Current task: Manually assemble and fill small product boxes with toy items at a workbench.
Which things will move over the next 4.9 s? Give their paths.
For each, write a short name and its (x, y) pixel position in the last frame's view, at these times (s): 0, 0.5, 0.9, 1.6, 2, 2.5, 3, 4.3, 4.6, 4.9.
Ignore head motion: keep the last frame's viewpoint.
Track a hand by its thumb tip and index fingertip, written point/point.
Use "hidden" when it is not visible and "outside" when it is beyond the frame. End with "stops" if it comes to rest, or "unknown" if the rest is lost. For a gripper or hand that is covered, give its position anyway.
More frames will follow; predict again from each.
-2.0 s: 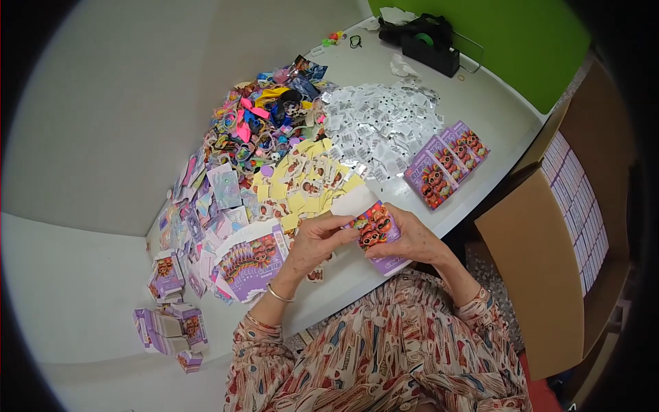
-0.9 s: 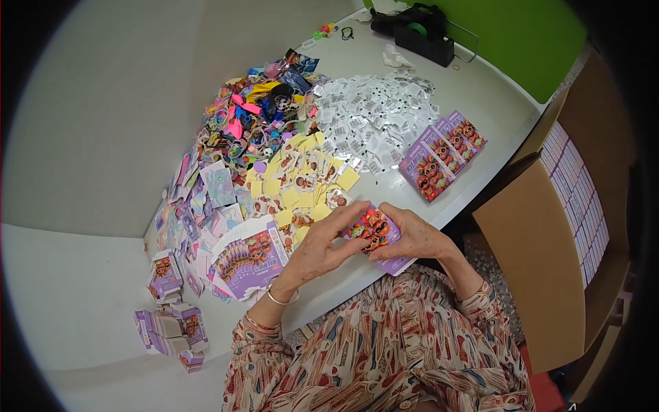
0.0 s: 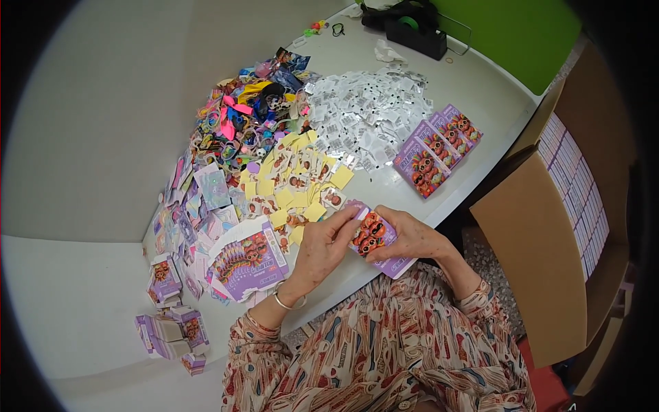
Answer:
purple cartoon product box: (379, 239) (378, 239) (390, 251) (424, 211) (415, 220) (410, 221) (400, 219) (411, 216) (411, 214) (405, 216)
small cartoon sticker: (333, 198) (333, 198) (333, 198) (339, 197) (334, 199) (324, 189) (380, 207) (393, 207) (393, 203) hidden
small silver packet: hidden hidden hidden hidden hidden hidden hidden (380, 148) (381, 162) hidden
left hand: (354, 223)/(355, 209) (351, 234)/(357, 207) (354, 234)/(359, 216) (334, 208)/(333, 197) (334, 208)/(330, 187) (321, 190)/(317, 188) (373, 204)/(373, 201) (380, 154)/(380, 149) (378, 164)/(374, 161) (385, 203)/(381, 189)
right hand: (370, 259)/(368, 226) (370, 261)/(371, 228) (388, 255)/(386, 214) (420, 237)/(440, 183) (423, 249)/(435, 196) (418, 251)/(431, 198) (411, 248)/(420, 202) (417, 249)/(436, 203) (415, 245)/(435, 200) (407, 246)/(427, 198)

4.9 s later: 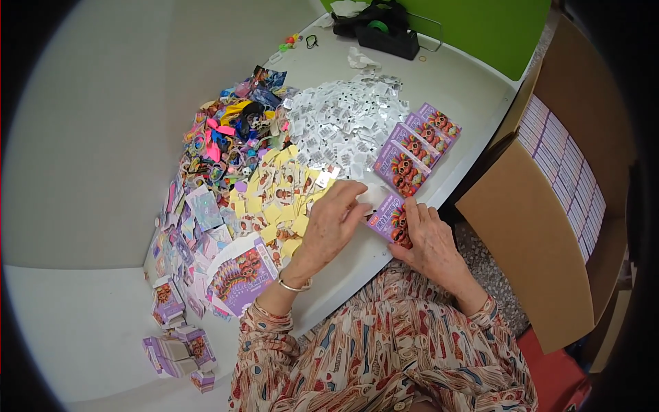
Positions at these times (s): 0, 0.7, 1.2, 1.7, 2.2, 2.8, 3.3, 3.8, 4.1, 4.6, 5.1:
purple cartoon product box: (391, 219) (394, 214) (382, 224) (376, 226) (374, 221) (376, 222) (378, 223) (387, 214) (376, 220) (376, 226) (373, 216)
small pink toy tiara: (343, 215) (340, 210) (331, 215) (328, 221) (328, 221) (328, 221) (331, 214) (334, 208) (356, 193) hidden hidden
holographic picture card: (204, 208) (204, 208) (204, 208) (205, 204) (243, 204) (340, 203) hidden hidden hidden hidden hidden
left hand: (368, 208)/(364, 196) (329, 209)/(326, 206) (321, 212)/(319, 210) (216, 212)/(198, 203) (199, 204)/(193, 198) (320, 198)/(317, 196) (348, 214)/(349, 206) (325, 212)/(322, 209) (340, 203)/(339, 196) (355, 220)/(359, 210) (263, 141)/(259, 140)
right hand: (397, 248)/(411, 199) (393, 244)/(414, 193) (389, 251)/(401, 198) (384, 254)/(396, 201) (381, 250)/(393, 202) (383, 251)/(395, 202) (385, 250)/(396, 204) (392, 242)/(409, 192) (386, 248)/(399, 200) (383, 252)/(393, 207) (383, 245)/(396, 203)

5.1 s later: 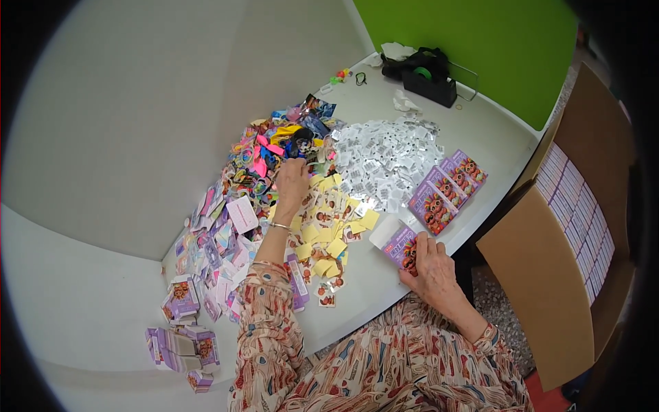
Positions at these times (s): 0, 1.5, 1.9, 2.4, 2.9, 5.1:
purple cartoon product box: (402, 247) (401, 243) (402, 243) (399, 252) (400, 259) (392, 258)
left hand: (307, 166)/(303, 164) (387, 228)/(393, 219) (389, 245)/(390, 229) (389, 252)/(389, 234) (391, 262)/(388, 241) (377, 258)/(381, 251)
right hand: (406, 274)/(423, 237) (402, 268)/(423, 228) (400, 266)/(422, 218) (397, 270)/(409, 224) (400, 273)/(407, 230) (392, 271)/(398, 232)

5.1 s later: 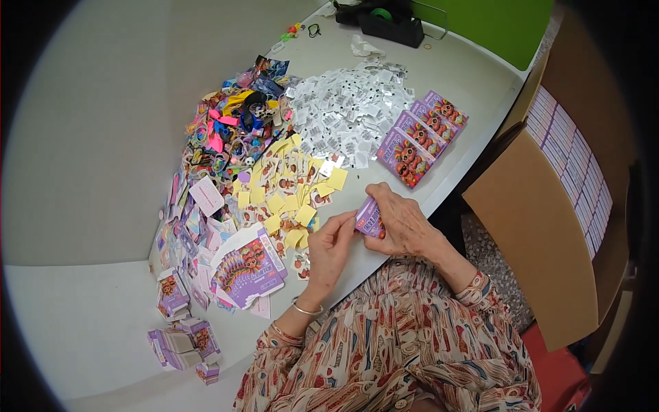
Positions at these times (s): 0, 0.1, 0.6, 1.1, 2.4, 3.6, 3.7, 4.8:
purple cartoon product box: (371, 218) (371, 219) (372, 219) (380, 213) (373, 157) stops
purple cartoon product box: (253, 268) (253, 268) (253, 268) (253, 268) (247, 268) (333, 206) (334, 203) (346, 220)
left hand: (352, 222)/(357, 213) (355, 226)/(356, 213) (353, 221)/(358, 213) (359, 218)/(358, 202) (270, 257)/(242, 223) (310, 204)/(302, 191) (310, 207)/(300, 192) (335, 225)/(324, 198)
right hand: (372, 235)/(372, 190) (372, 235)/(373, 190) (372, 235)/(373, 194) (372, 225)/(378, 181) (379, 153)/(391, 118) (345, 199)/(351, 187) (347, 196)/(353, 186) (348, 240)/(345, 211)

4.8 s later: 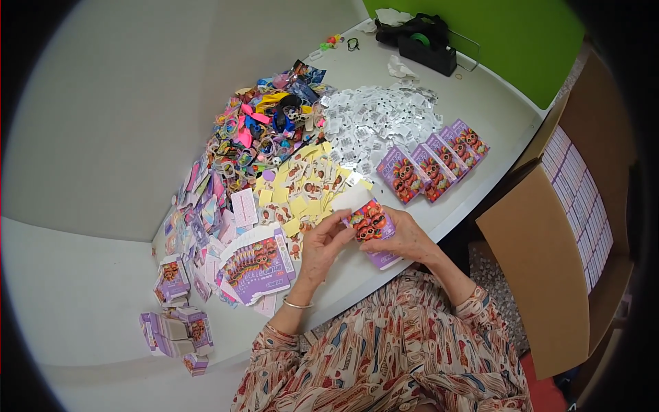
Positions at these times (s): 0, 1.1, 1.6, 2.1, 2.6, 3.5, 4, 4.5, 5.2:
purple cartoon product box: (372, 228) (384, 241) (382, 242) (385, 244) (387, 247) (388, 229) (383, 229) (389, 226) (389, 226)
left hand: (353, 233)/(345, 206) (361, 235)/(359, 210) (358, 230)/(361, 218) (362, 243)/(363, 220) (369, 240)/(376, 232) (326, 221)/(321, 214) (353, 220)/(355, 212) (347, 156)/(342, 148) (331, 141)/(329, 135)
right hand: (363, 250)/(364, 221) (377, 262)/(383, 236) (378, 267)/(384, 238) (381, 267)/(383, 236) (382, 276)/(388, 211) (406, 255)/(412, 204) (400, 257)/(404, 209) (398, 256)/(410, 206) (395, 256)/(409, 206)

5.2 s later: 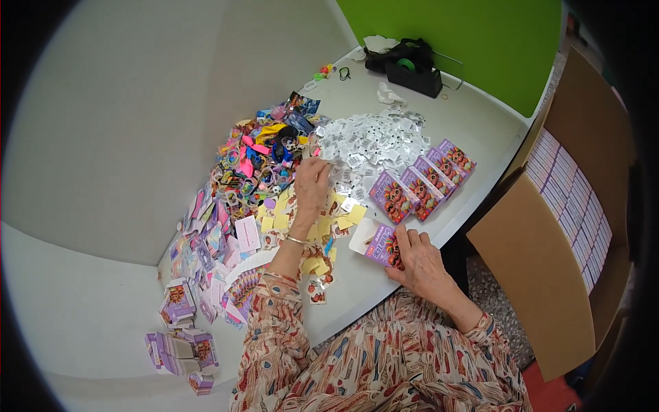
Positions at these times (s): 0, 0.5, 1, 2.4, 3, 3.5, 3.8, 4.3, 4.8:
purple cartoon product box: (383, 245) (387, 239) (387, 235) (385, 242) (374, 244) (377, 240) (375, 238) (368, 248) (367, 246)
pale pink printed card: (247, 234) (247, 234) (247, 234) (247, 234) (256, 231) (259, 222) (326, 242) (343, 251) (342, 246)
small silver packet: (331, 165) (328, 173) (336, 187) hidden hidden hidden hidden hidden hidden
left hand: (329, 168)/(326, 163) (326, 175)/(329, 174) (331, 182)/(335, 181) (362, 230)/(362, 222) (253, 233)/(241, 227) (244, 218)/(244, 212) (306, 242)/(308, 229) (340, 224)/(335, 210) (328, 247)/(326, 241)
right hand: (392, 273)/(403, 226) (393, 269)/(408, 225) (392, 266)/(409, 219) (389, 266)/(400, 219) (381, 271)/(391, 222) (377, 262)/(382, 215) (383, 258)/(385, 214) (383, 264)/(381, 223) (380, 267)/(381, 222)

